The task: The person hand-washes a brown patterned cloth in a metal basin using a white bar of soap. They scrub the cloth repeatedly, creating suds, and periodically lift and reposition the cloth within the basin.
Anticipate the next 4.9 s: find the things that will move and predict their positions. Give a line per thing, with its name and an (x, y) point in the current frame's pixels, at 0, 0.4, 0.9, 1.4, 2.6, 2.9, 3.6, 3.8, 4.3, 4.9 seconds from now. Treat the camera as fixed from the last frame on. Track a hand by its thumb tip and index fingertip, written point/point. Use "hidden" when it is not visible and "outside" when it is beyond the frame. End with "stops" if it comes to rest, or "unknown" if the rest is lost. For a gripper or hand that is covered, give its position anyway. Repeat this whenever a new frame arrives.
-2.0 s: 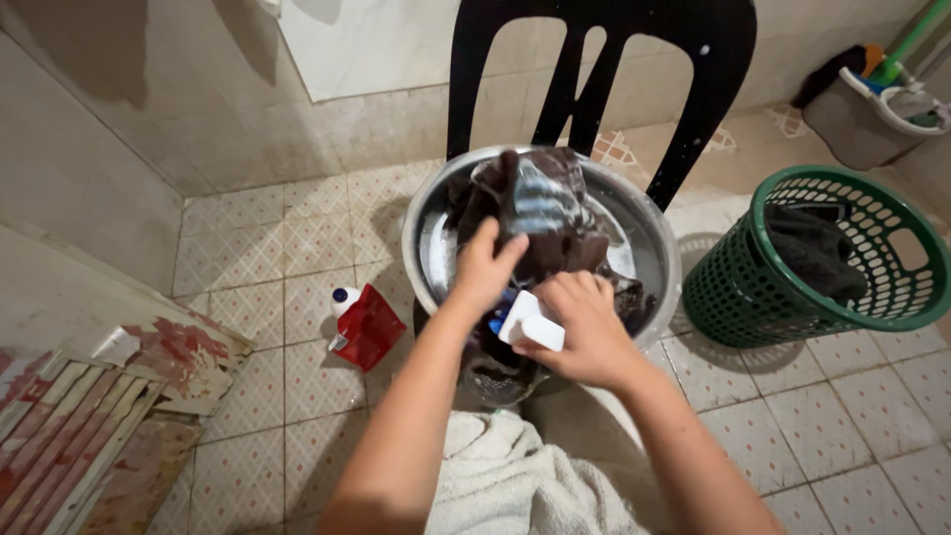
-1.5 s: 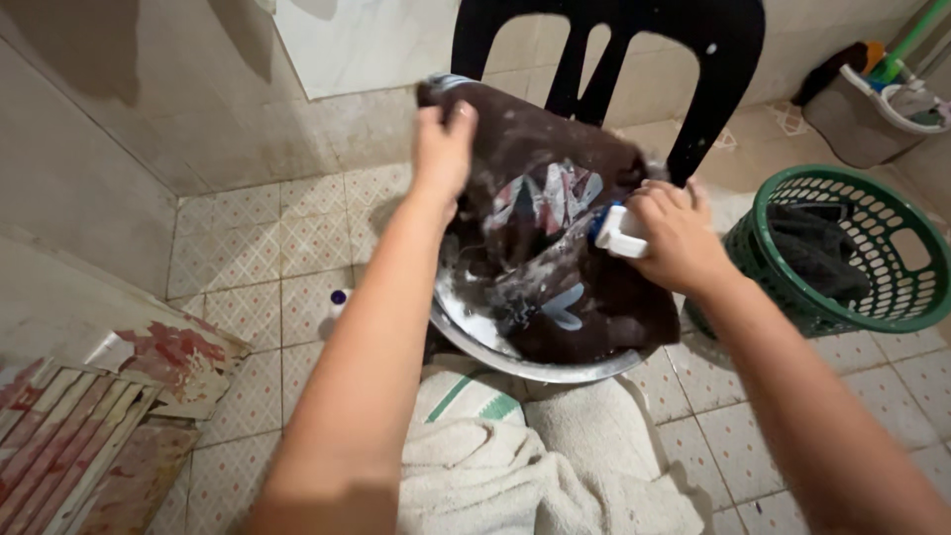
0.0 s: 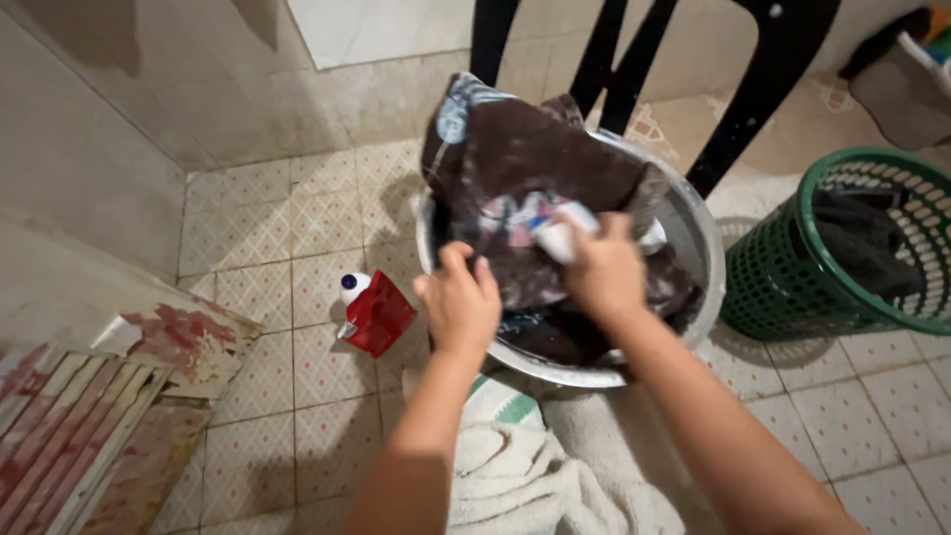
brown patterned cloth: (542, 201) (553, 196) (548, 199) (546, 205) (558, 204) (533, 221) (544, 220) (539, 226) stops
white scrub brush with blue bristles: (566, 235) (517, 233) (524, 243) (553, 228) (492, 234) (606, 198) (566, 239) (590, 218) stops
left hand: (481, 258)/(462, 245) (484, 261)/(466, 248) (479, 258)/(466, 251) (478, 256)/(465, 253) (480, 260)/(469, 257) stops
right hand: (580, 265)/(563, 223) (518, 265)/(555, 204) (531, 258)/(524, 219) (563, 245)/(564, 211) (512, 244)/(511, 206) (599, 211)/(611, 176) (558, 255)/(574, 223) (582, 236)/(602, 212) (587, 237)/(596, 201) (578, 229)/(604, 202)

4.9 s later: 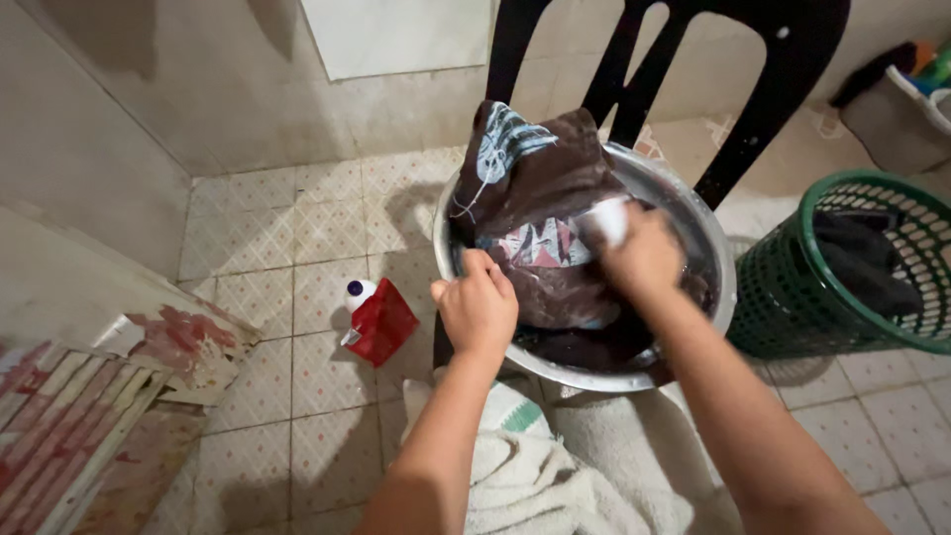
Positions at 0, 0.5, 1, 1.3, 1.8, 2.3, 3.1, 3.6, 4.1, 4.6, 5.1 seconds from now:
brown patterned cloth: (553, 230) (557, 231) (558, 228) (603, 232) (573, 207) (568, 209) (562, 220) (567, 215) (558, 223) (562, 220) (572, 216)
white scrub brush with blue bristles: (605, 223) (635, 227) (670, 267) (860, 200) (593, 320) (565, 336) (630, 233) (549, 241) (628, 219) (591, 225) (561, 246)
left hand: (497, 269)/(487, 266) (507, 268)/(494, 264) (554, 324)/(536, 285) (569, 230)/(515, 200) (528, 270)/(523, 190) (546, 262)/(489, 231) (529, 256)/(500, 263) (521, 266)/(494, 272) stops
right hand: (593, 237)/(619, 211) (631, 243)/(652, 207) (664, 261)/(659, 255) (875, 192)/(849, 176) (601, 340)/(596, 298) (574, 358)/(575, 331) (617, 245)/(648, 211) (536, 254)/(559, 223) (600, 221)/(627, 204) (580, 232)/(609, 208) (553, 260)/(572, 226)

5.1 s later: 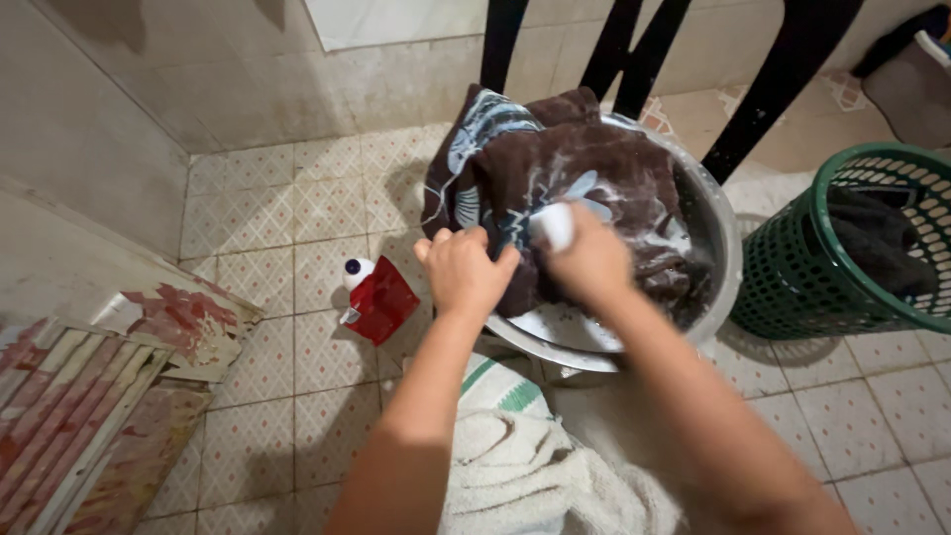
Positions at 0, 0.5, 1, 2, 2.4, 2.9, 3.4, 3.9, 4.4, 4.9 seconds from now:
brown patterned cloth: (562, 196) (550, 201) (559, 197) (542, 190) (545, 197) (549, 202) (550, 200) (552, 207) (543, 210) (541, 210)
white scrub brush with blue bristles: (551, 227) (613, 214) (542, 236) (602, 197) (617, 196) (644, 200) (679, 236) (672, 236) (679, 228) (685, 218)
left hand: (514, 248)/(486, 253) (514, 247)/(484, 255) (513, 246)/(484, 250) (511, 240)/(484, 246) (512, 242)/(484, 248) (510, 246)/(483, 250) (527, 241)/(500, 222) (523, 207)/(490, 192) (500, 235)/(474, 176) (505, 246)/(519, 186)
right hand: (542, 242)/(563, 206) (585, 219)/(618, 197) (547, 243)/(574, 214) (593, 220)/(623, 192) (595, 207)/(627, 183) (624, 215)/(667, 197) (661, 234)/(713, 223) (655, 233)/(701, 220) (652, 217)/(705, 196) (684, 203)/(726, 215)

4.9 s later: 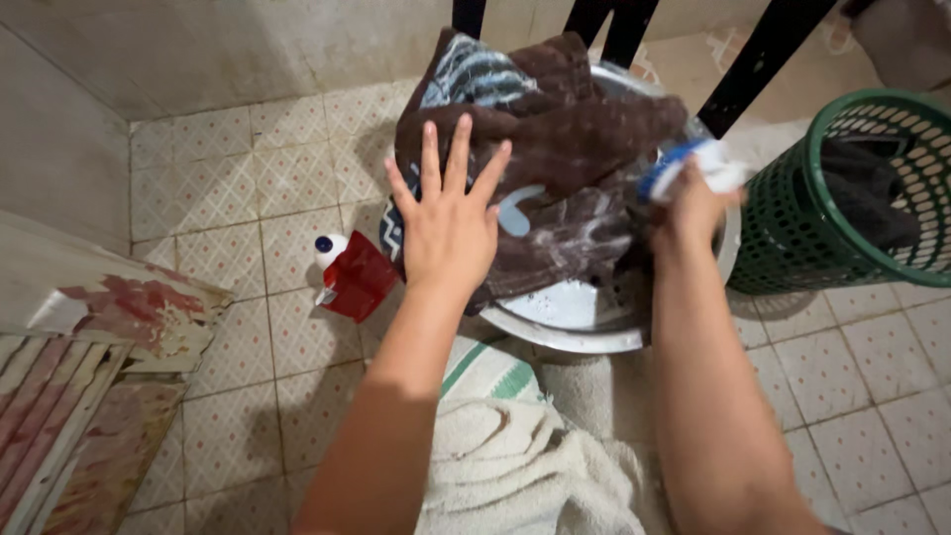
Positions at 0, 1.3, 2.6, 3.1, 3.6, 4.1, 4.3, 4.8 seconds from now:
brown patterned cloth: (535, 171) (532, 160) (538, 154) (535, 152) (543, 172) (526, 164) (552, 162) (542, 159)
white scrub brush with blue bristles: (691, 171) (556, 191) (536, 204) (568, 185) (637, 152) (618, 97) (474, 142) (503, 140)
left hand: (495, 213)/(509, 143) (456, 212)/(456, 160) (459, 202)/(457, 155) (460, 203)/(459, 157) (460, 199)/(460, 155) (462, 203)/(460, 157) stops
right hand: (691, 154)/(735, 165) (552, 215)/(570, 178) (535, 232)/(547, 180) (572, 210)/(584, 161) (611, 173)/(640, 131) (591, 118)/(636, 72) (485, 178)/(487, 124) (510, 171)/(519, 115)

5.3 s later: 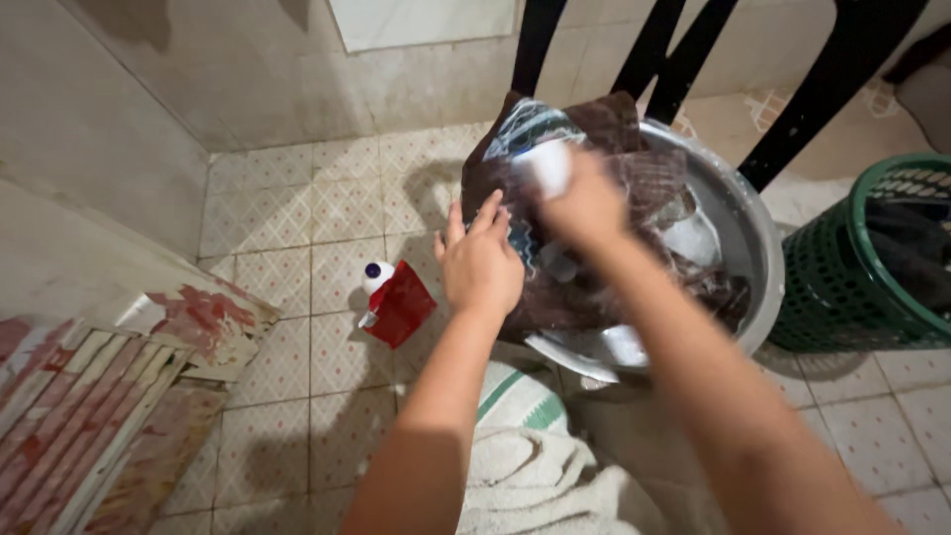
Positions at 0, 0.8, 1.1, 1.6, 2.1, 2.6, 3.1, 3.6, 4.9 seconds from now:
brown patterned cloth: (582, 215) (585, 208) (568, 210) (571, 212) (564, 220) (568, 207) (591, 197) (571, 202) (573, 209)
white scrub brush with blue bristles: (545, 168) (532, 230) (642, 210) (615, 230) (685, 253) (771, 264) (727, 257) (707, 242) (601, 235)
left hand: (502, 240)/(505, 209) (501, 237)/(507, 210) (499, 236)/(503, 210) (502, 239)/(505, 214) (473, 253)/(441, 235) (689, 182)/(665, 138) (575, 202)/(552, 157) (561, 269)/(528, 275) (516, 246)/(499, 240)
right hand: (534, 188)/(570, 154) (538, 252)/(550, 205) (614, 227)/(660, 201) (615, 240)/(647, 217) (669, 249)/(685, 242) (765, 257)/(789, 251) (706, 257)/(749, 247) (686, 246)/(746, 214) (592, 253)/(610, 216)

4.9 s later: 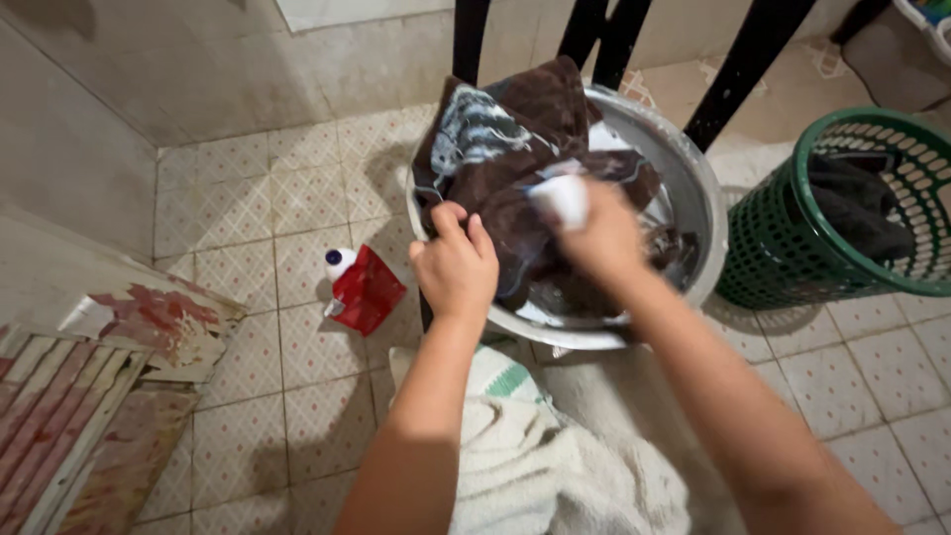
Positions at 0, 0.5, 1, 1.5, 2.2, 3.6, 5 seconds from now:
white scrub brush with blue bristles: (559, 201) (504, 216) (499, 208) (502, 204) (616, 157) (629, 159) (641, 171)
right hand: (552, 219)/(566, 181) (499, 236)/(522, 181) (494, 233)/(526, 184) (505, 232)/(542, 195) (588, 179)/(634, 148) (602, 157)/(646, 128) (615, 165)/(654, 162)

